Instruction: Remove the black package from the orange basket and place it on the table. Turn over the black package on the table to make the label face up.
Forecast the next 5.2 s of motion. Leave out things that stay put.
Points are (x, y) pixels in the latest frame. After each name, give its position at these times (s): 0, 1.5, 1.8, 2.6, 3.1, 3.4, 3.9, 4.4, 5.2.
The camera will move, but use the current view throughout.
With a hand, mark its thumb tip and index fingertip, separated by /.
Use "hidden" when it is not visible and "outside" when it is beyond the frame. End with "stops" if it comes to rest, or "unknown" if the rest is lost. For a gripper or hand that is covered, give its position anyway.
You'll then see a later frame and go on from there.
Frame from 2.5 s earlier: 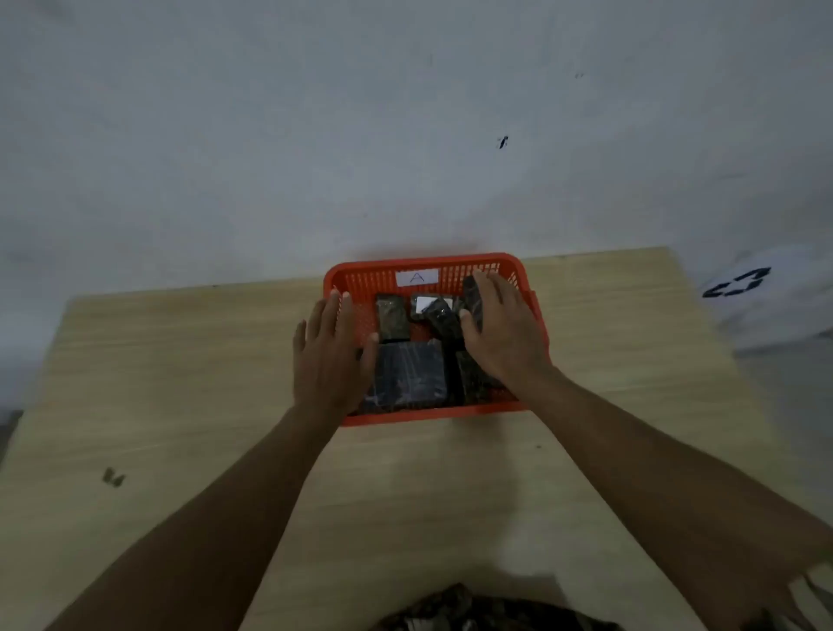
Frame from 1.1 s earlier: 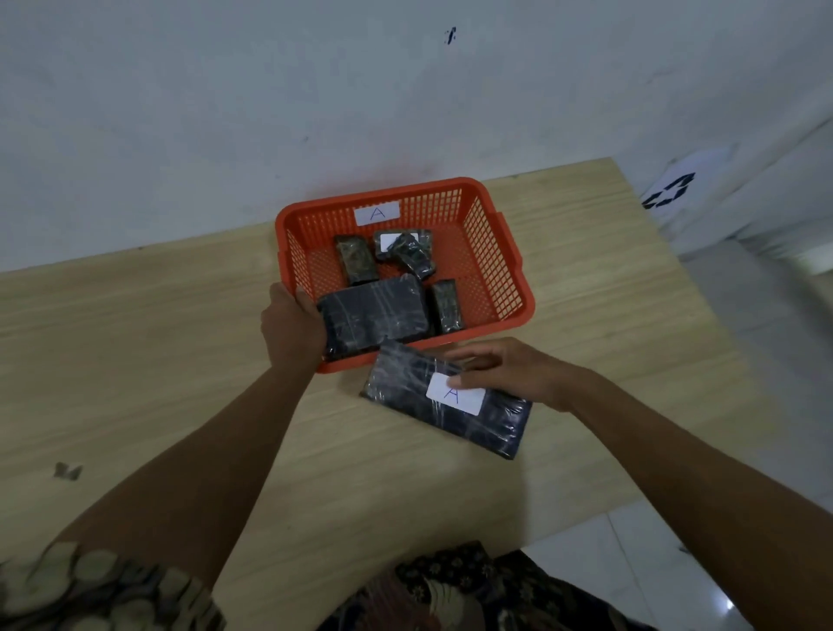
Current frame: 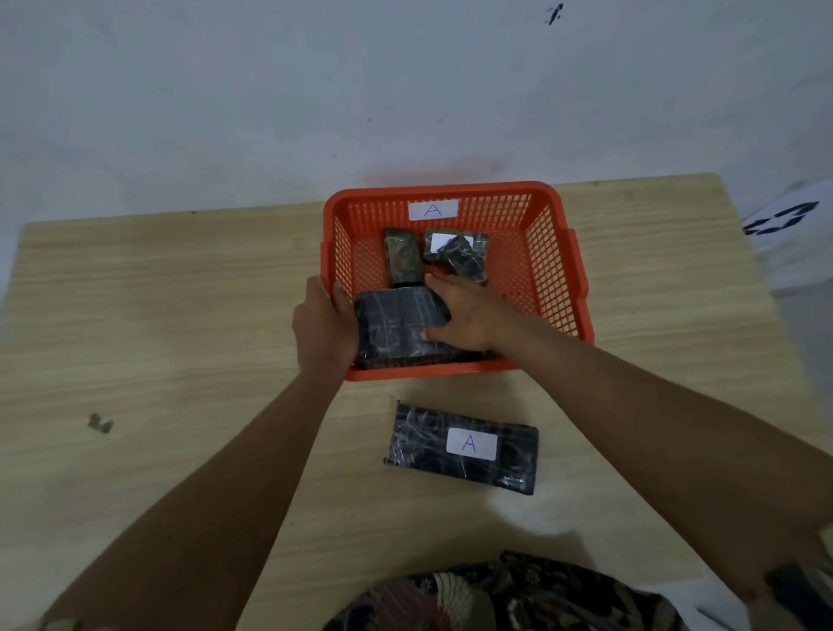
wide rounded black package: (404, 325) (275, 372) (280, 426) (311, 425) stops
small dark package with square label: (494, 322) (494, 322) (494, 322) (489, 305) (485, 314) (450, 301) (417, 319) (400, 334) (389, 346)
left hand: (334, 282)/(329, 293) (243, 401)/(236, 395) (244, 437)/(229, 433) (345, 289)/(345, 283) (334, 289)/(340, 314) (334, 289)/(340, 316) (332, 288)/(342, 309) stops
right hand: (420, 332)/(428, 267) (430, 367)/(435, 372) (429, 372)/(436, 368) (464, 323)/(494, 291) (474, 298)/(480, 271) (440, 289)/(435, 286) (403, 310)/(401, 287) (400, 320)/(409, 306) (390, 338)/(404, 331)

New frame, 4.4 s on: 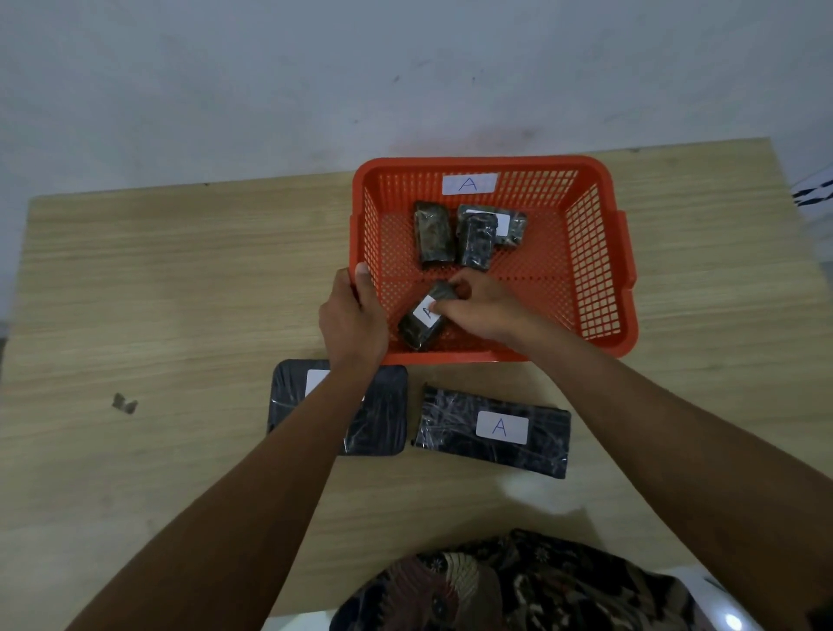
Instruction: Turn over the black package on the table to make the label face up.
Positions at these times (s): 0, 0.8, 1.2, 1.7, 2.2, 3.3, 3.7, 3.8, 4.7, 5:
small dark package with square label: (428, 315) (419, 327) stops
small black package: (476, 241) (476, 241) (476, 241) (477, 235) (493, 237) (412, 290) (406, 293) stops
small brownish package: (433, 233) (433, 233) (433, 233) (433, 233) (433, 233) (433, 233) (433, 233) (432, 233) (477, 225) (478, 279)
right hand: (428, 300)/(436, 285) (418, 319)/(432, 312) (409, 327)/(407, 319) (457, 249)/(492, 233) (518, 229)/(479, 229) (413, 287)/(425, 280) (426, 259)/(432, 263) (430, 241)/(445, 241) (513, 213)/(478, 224) (499, 259)/(491, 265)

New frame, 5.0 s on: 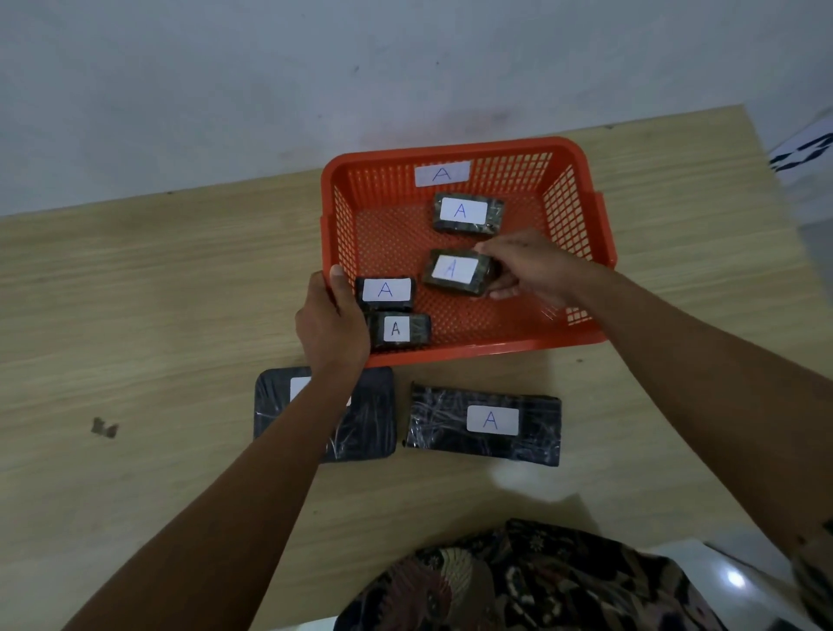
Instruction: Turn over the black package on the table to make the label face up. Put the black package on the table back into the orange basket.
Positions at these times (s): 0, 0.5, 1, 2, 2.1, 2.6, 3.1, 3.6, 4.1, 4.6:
long black package: (484, 424) (484, 424) (484, 424) (484, 424) (484, 424) (484, 424) (483, 428) (502, 444) (578, 295) (524, 248)
small brownish package: (458, 271) (464, 313) (462, 326) stops
small shiny greenish package: (467, 213) (467, 213) (467, 213) (457, 250) (458, 266) (455, 281) stops
left hand: (330, 270)/(342, 298) (328, 271)/(341, 298) (328, 271)/(342, 297) (331, 268)/(345, 293) (331, 267)/(343, 293) (331, 267)/(339, 281) (462, 373)/(451, 326) (442, 358)/(447, 344) (455, 355)/(452, 348) (454, 354)/(447, 345)
right hand: (477, 248)/(469, 255) (469, 289)/(462, 296) (469, 310)/(461, 305) (463, 253)/(452, 229) (466, 264)/(448, 243) (464, 281)/(452, 251) (491, 418)/(497, 370) (502, 476)/(519, 414) (583, 297)/(611, 266) (546, 235)/(547, 209)

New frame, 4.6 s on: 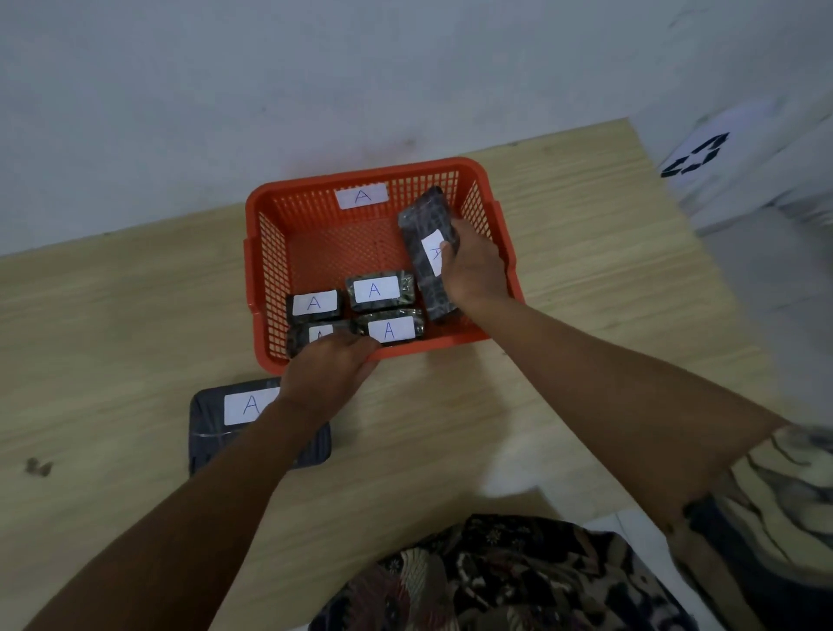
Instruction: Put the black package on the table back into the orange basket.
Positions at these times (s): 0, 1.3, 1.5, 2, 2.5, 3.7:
long black package: (435, 254) (446, 270) stops
wide rounded black package: (259, 425) (260, 428) (262, 432) (232, 364) (326, 245) (351, 243)
left hand: (375, 356)/(370, 348) (264, 426)/(203, 444) (264, 426)/(199, 442) (203, 371)/(188, 372) (289, 241)/(268, 248) (331, 264)/(306, 230)
right hand: (449, 240)/(451, 217) (380, 355)/(393, 347) (380, 356)/(392, 347) (382, 358)/(404, 346) (399, 355)/(430, 337) (392, 358)/(416, 335)

